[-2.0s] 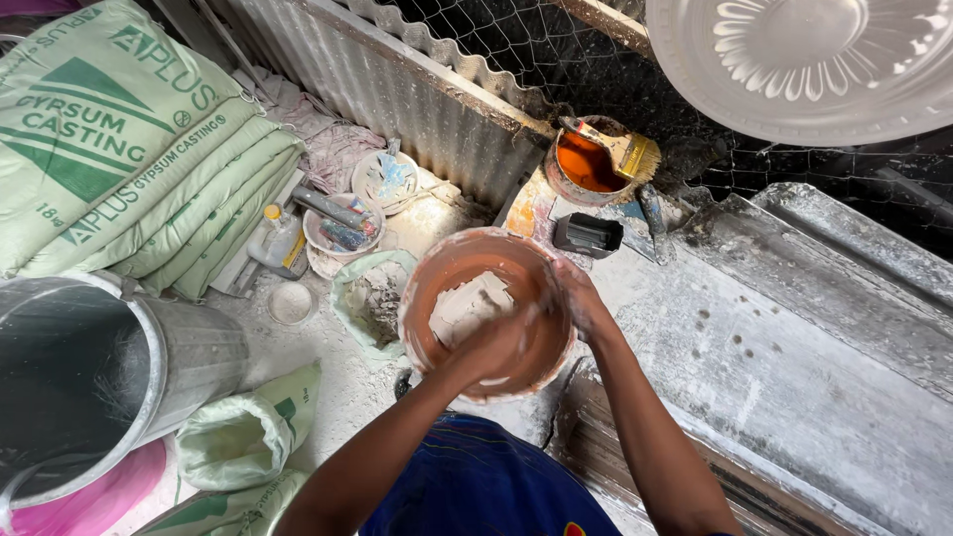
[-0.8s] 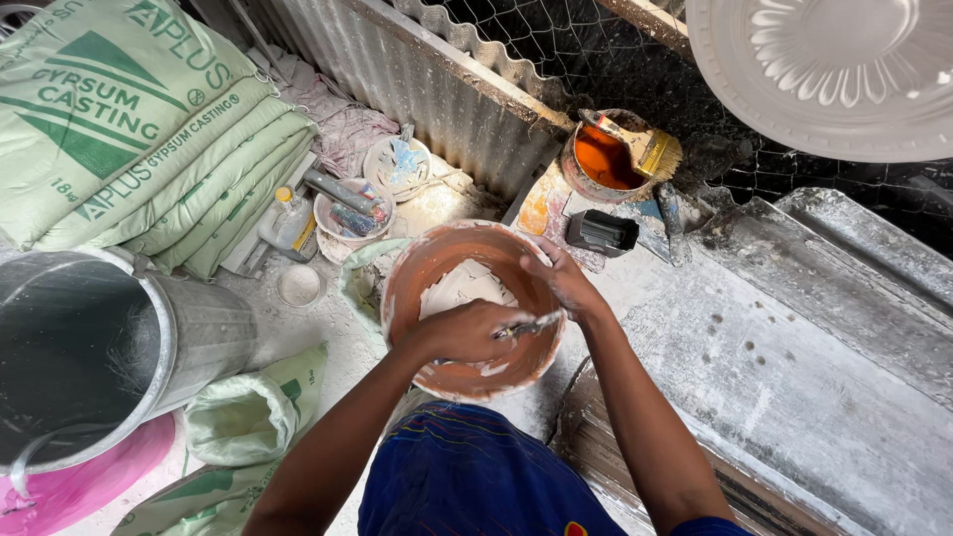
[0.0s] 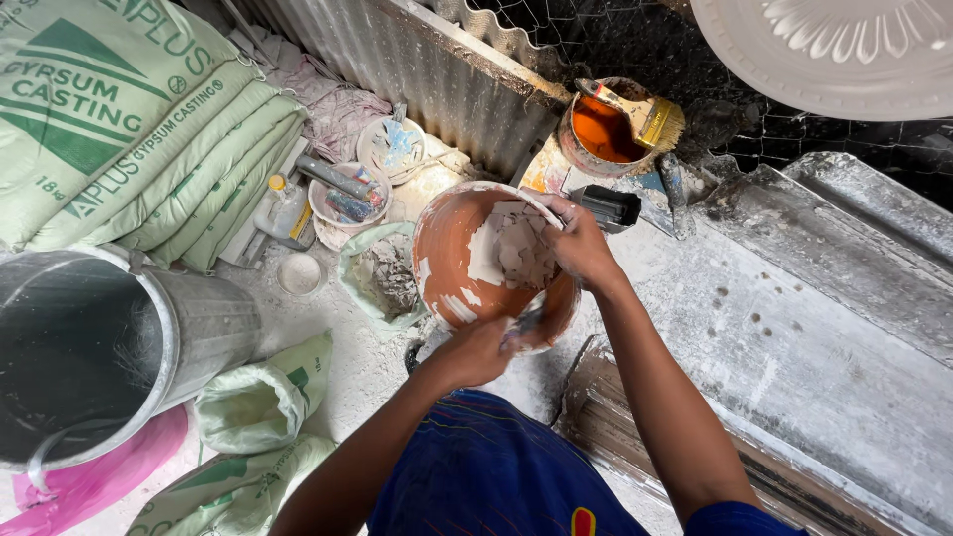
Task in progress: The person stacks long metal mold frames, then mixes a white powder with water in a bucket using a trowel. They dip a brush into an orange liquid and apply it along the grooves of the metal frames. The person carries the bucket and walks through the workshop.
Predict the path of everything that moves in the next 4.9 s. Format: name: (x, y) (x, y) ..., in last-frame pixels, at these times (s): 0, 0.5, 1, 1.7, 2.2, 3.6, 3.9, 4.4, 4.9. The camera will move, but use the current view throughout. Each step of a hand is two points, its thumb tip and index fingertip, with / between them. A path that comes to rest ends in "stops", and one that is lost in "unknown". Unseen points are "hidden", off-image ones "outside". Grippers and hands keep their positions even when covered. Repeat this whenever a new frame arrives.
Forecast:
orange plastic bucket: (496, 268) (489, 267) (492, 275) (493, 270) (497, 281) (524, 283) (521, 284) (515, 279) (492, 268)
purple-handled metal scraper: (526, 314) (435, 272) (430, 247) (524, 261) (523, 258) (527, 276) (538, 278) (545, 284) (514, 269)
left hand: (495, 340)/(496, 326) (426, 323)/(426, 307) (395, 287)/(396, 263) (519, 281)/(520, 287) (512, 288)/(511, 289) (540, 268)/(539, 280) (548, 261)/(555, 273) (550, 292)/(549, 302) (472, 258)/(472, 263)
right hand: (541, 231)/(525, 203) (536, 229)/(509, 200) (532, 237)/(493, 204) (521, 226)/(496, 198) (518, 228)/(488, 202) (534, 234)/(510, 207) (541, 239)/(513, 209) (533, 230)/(511, 203) (504, 213)/(493, 201)

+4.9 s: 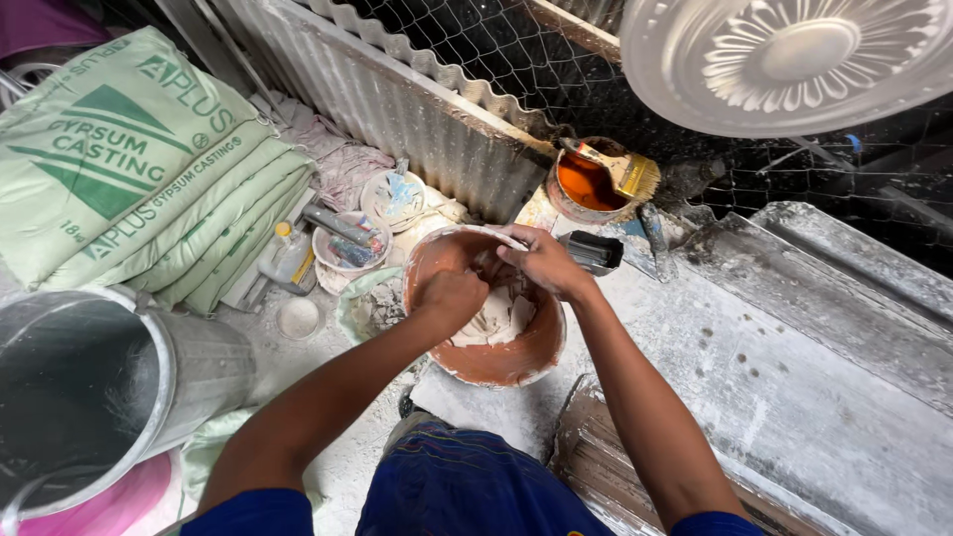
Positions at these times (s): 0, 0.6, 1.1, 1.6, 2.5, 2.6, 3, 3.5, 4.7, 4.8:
orange plastic bucket: (485, 305) (473, 306) (471, 301) (474, 292) (473, 304) (477, 299) (515, 300) (490, 318) (494, 309) (495, 310)
purple-handled metal scraper: (507, 307) (472, 290) (454, 275) (485, 301) (517, 317) (517, 319) (516, 330) hidden (519, 309) (527, 298)
left hand: (468, 296)/(468, 301) (456, 298)/(450, 302) (445, 278)/(440, 278) (478, 318)/(467, 317) (495, 335)/(485, 337) (470, 318)/(468, 319) (499, 357)/(491, 328) (479, 330)/(479, 335) (517, 314)/(505, 337) (517, 308)/(507, 328)
right hand: (497, 253)/(487, 242) (478, 255)/(470, 236) (481, 250)/(473, 228) (490, 242)/(482, 222) (490, 257)/(477, 230) (500, 261)/(489, 236) (559, 260)/(556, 238) (500, 278)/(487, 253) (495, 258)/(484, 244) (496, 256)/(486, 240)

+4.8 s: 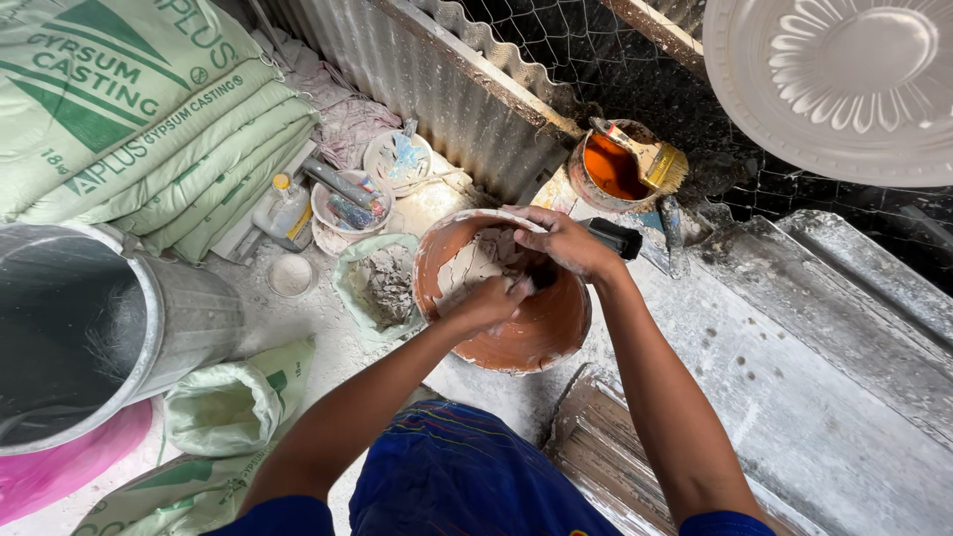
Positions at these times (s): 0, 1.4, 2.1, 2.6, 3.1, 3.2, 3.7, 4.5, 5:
orange plastic bucket: (503, 290) (380, 178) (383, 204) (405, 224) (450, 217) (457, 216) (526, 271) (683, 323) (665, 340)
purple-handled metal scraper: (533, 278) hidden hidden hidden (405, 300) (407, 300) (409, 282) (551, 236) (564, 245)
left hand: (522, 288)/(510, 307) (404, 224)/(395, 203) (392, 260)/(365, 230) (411, 278)/(399, 261) (417, 318)/(411, 316) (415, 316)/(409, 313) (413, 305)/(403, 307) (529, 265)/(510, 242) (576, 174)/(573, 161)
right hand: (509, 235)/(499, 217) (439, 242)/(400, 199) (451, 271)/(420, 242) (470, 297)/(438, 260) (522, 243)/(528, 198) (527, 248)/(531, 215) (595, 287)/(601, 267) (733, 375)/(736, 372) (708, 394)/(706, 395)

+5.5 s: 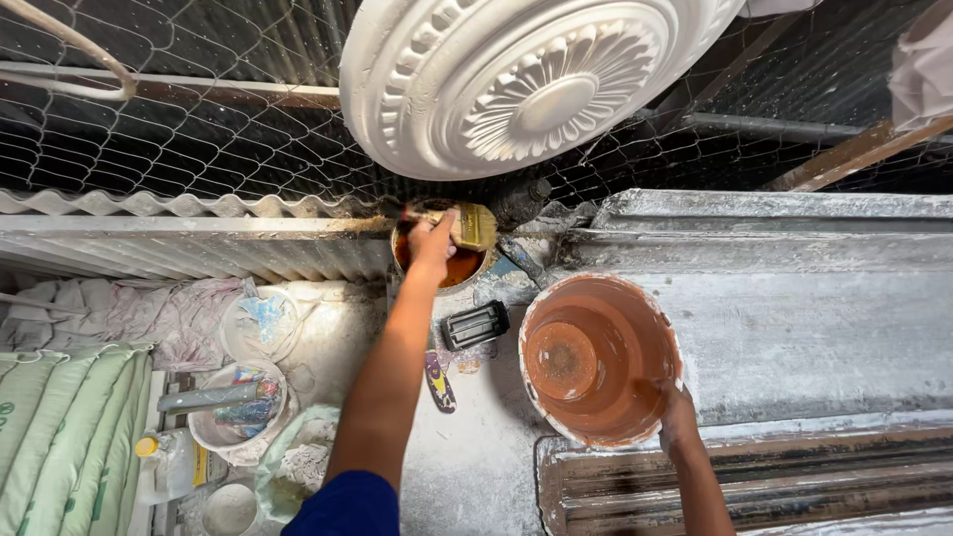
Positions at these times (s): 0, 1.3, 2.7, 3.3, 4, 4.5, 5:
orange plastic bucket: (600, 359) (600, 364) (440, 458) (434, 443) (414, 425) (420, 429) (409, 401)
wide yellow paintbrush: (463, 225) (379, 237) (454, 496) (432, 446) (432, 498) (406, 470) (405, 442)
left hand: (450, 215)/(448, 222) (363, 241)/(354, 223) (440, 462)/(425, 459) (422, 443)/(414, 438) (430, 451)/(418, 450) (428, 458)/(417, 446) (427, 418)/(422, 418)
right hand: (663, 380)/(653, 377) (668, 389)/(659, 371) (523, 453)/(501, 411) (510, 463)/(485, 384) (492, 453)/(492, 400) (505, 470)/(496, 397) (484, 443)/(479, 437)

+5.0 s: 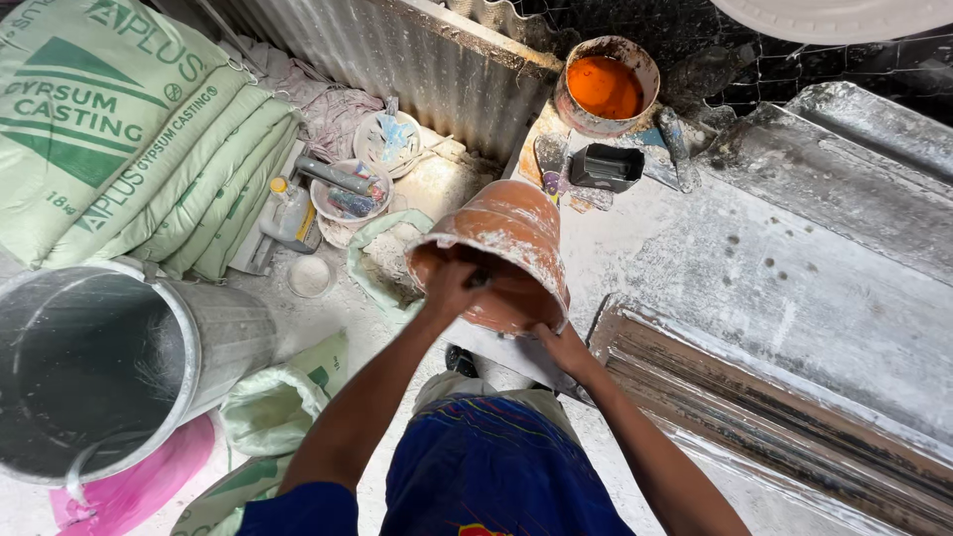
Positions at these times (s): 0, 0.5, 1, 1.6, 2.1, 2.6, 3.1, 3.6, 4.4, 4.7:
orange plastic bucket: (490, 258) (482, 258) (484, 264) (481, 260) (502, 265) (492, 270) (489, 269) (486, 280) (493, 280) (494, 302)
wide yellow paintbrush: (478, 277) (475, 311) (470, 309) (464, 307) (497, 287) (464, 285) (485, 331) (497, 298) (445, 288) (499, 265)
left hand: (499, 278)/(492, 278) (475, 311)/(480, 296) (500, 266)/(491, 253) (486, 318)/(484, 309) (482, 292)/(480, 279) (468, 295)/(467, 285) (494, 324)/(487, 310) (506, 299)/(497, 283) (457, 294)/(452, 271) (514, 266)/(510, 254)
right hand: (535, 327)/(532, 322) (529, 321)/(529, 293) (534, 326)/(563, 259) (529, 333)/(556, 284) (556, 325)/(582, 253) (539, 346)/(568, 298) (527, 337)/(551, 291) (542, 347)/(569, 293) (560, 338)/(578, 274) (555, 277)/(540, 228)

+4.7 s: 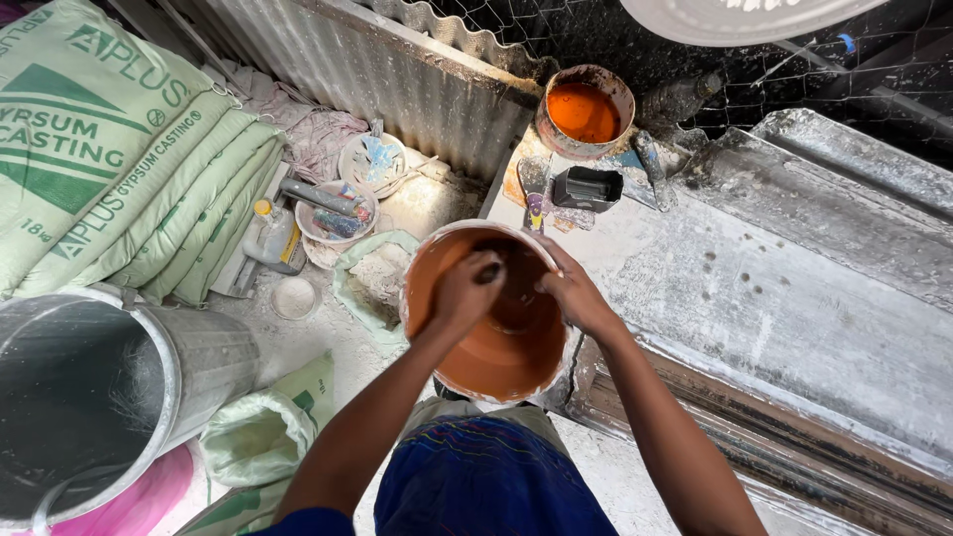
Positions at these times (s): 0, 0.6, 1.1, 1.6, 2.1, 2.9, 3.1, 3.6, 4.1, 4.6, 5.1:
orange plastic bucket: (485, 310) (476, 317) (479, 310) (510, 296) (548, 334) (650, 290) (668, 297) (730, 275) (719, 279) stops
wide yellow paintbrush: (490, 272) (480, 333) (500, 296) (495, 277) (553, 265) (710, 254) (690, 255) (600, 111) (592, 105) (610, 78) (606, 103)
left hand: (505, 273)/(501, 262) (490, 317)/(503, 313) (512, 321)/(510, 316) (493, 294)/(491, 275) (555, 284)/(553, 259) (705, 258)/(722, 228) (681, 254)/(698, 231) (608, 101)/(603, 105) (600, 119)/(587, 115) (620, 87)/(603, 64) (615, 108)/(614, 96)
right hand: (546, 285)/(530, 236) (483, 257)/(467, 241) (495, 249)/(475, 236) (587, 242)/(563, 235) (641, 278)/(608, 270) (764, 276)/(724, 264) (776, 277)/(735, 266) (830, 288)/(792, 276) (816, 320)/(778, 306) (778, 382)/(760, 370) (757, 379)/(739, 369)

